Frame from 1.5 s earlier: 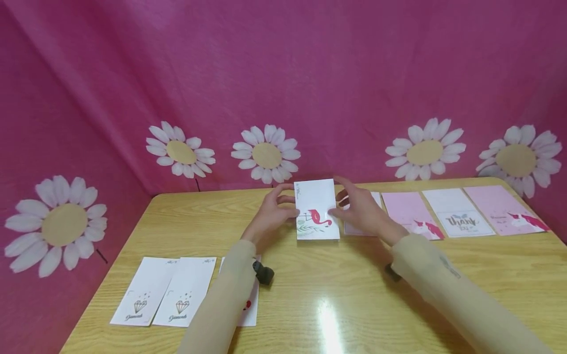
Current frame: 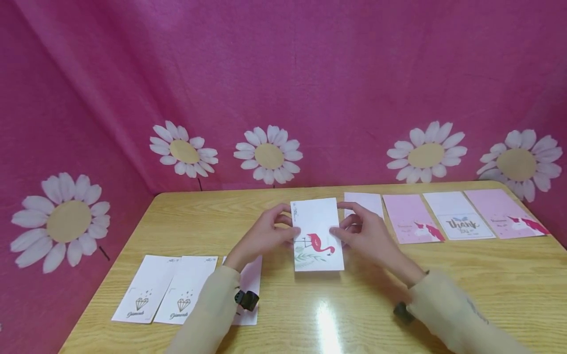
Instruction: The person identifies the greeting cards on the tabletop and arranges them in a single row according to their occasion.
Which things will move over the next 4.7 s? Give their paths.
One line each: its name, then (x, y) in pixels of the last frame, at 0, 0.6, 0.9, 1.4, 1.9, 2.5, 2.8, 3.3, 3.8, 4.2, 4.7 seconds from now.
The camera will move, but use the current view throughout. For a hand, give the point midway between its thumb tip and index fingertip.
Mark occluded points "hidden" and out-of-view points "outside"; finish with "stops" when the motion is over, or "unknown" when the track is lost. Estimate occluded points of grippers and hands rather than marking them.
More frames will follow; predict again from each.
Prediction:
white flamingo greeting card: (317, 234) (310, 248) (305, 256) (299, 265) (299, 274) (288, 286) (285, 287) stops
left hand: (303, 221) (294, 233) (289, 240) (279, 250) (255, 268) (262, 278) stops
right hand: (335, 217) (328, 230) (323, 236) (317, 243) (311, 249) (301, 266) (299, 267) (298, 270) stops

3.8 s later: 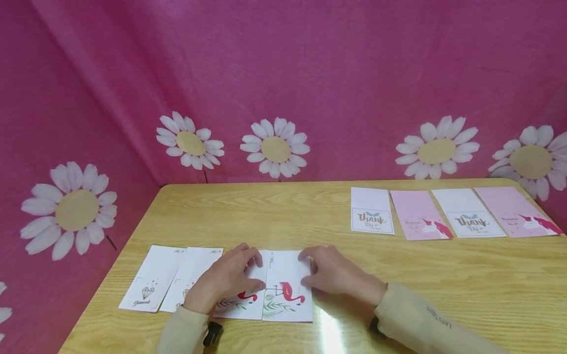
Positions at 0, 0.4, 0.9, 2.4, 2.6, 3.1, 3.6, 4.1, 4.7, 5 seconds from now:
left hand: (268, 274) (268, 273) (268, 273) (269, 273) (269, 273) (274, 265) (303, 242) (336, 224) (354, 211) (354, 216)
right hand: (303, 266) (302, 267) (301, 267) (301, 267) (301, 267) (314, 257) (349, 235) (373, 216) (378, 200) (375, 198)

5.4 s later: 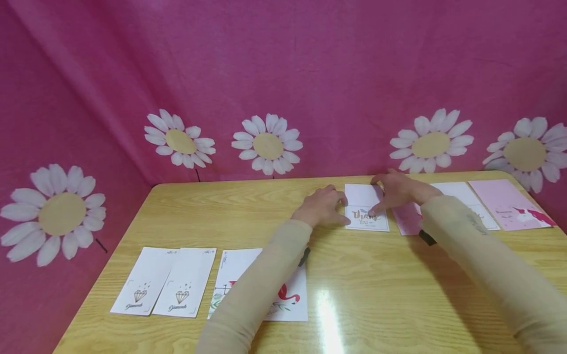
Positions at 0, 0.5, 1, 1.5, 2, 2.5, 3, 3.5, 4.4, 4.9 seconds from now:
white Thank You card: (366, 206) (366, 207) (366, 207) (364, 206) (365, 204) (364, 202) (364, 199) (362, 204) (363, 226) (357, 240)
left hand: (349, 212) (348, 212) (347, 208) (350, 200) (353, 195) (350, 194) (347, 193) (344, 199) (342, 217) (335, 223)
right hand: (369, 198) (370, 199) (372, 201) (370, 199) (370, 198) (369, 194) (373, 188) (375, 191) (376, 209) (370, 220)

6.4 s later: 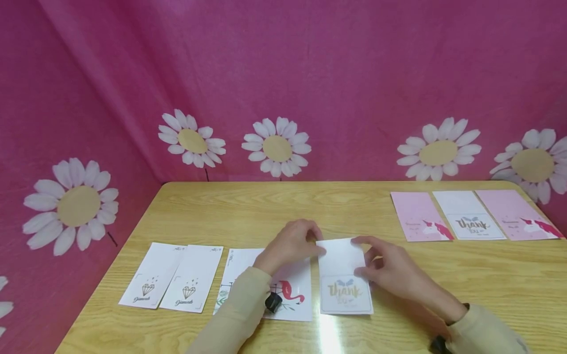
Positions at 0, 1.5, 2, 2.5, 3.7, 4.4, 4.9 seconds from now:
white Thank You card: (468, 214) (468, 214) (468, 214) (468, 214) (468, 214) (467, 213) (472, 240)
left hand: (325, 244) (333, 271) (333, 272) (333, 273) (374, 236) (411, 229) (406, 234)
right hand: (353, 253) (352, 261) (352, 262) (354, 266) (404, 235) (465, 224) unknown

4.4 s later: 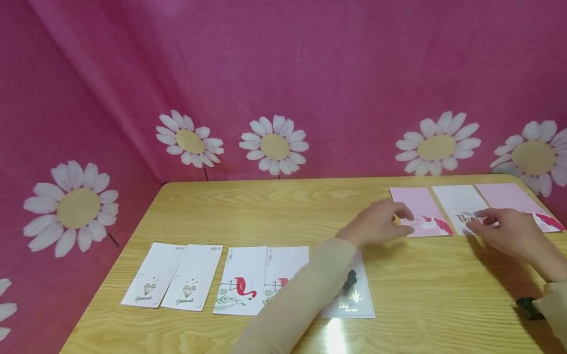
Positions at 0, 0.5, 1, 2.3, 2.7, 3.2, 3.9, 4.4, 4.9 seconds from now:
white Thank You card: (466, 208) (471, 235) (477, 264) (477, 283) (476, 283) (477, 282) (467, 269) (450, 257) (428, 264)
left hand: (410, 225) (405, 230) (432, 247) (449, 256) (444, 257) (452, 248) (440, 236) (419, 223) (396, 232)

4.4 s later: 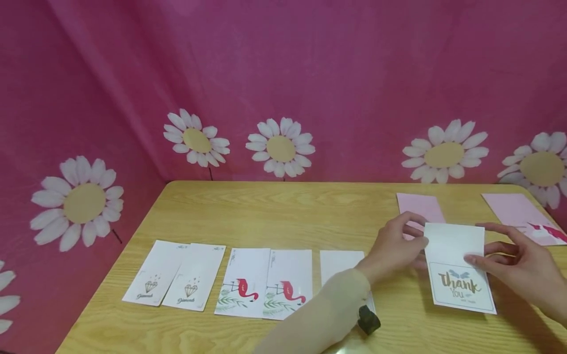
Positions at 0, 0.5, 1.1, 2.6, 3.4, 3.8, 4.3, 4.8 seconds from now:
white Thank You card: (457, 265) (434, 272) (410, 279) (398, 283) stops
left hand: (426, 230) (401, 238) (376, 245) (364, 268) stops
right hand: (466, 237) (445, 240) (421, 248) (401, 257) (398, 261) (396, 264) (395, 265) (397, 271)

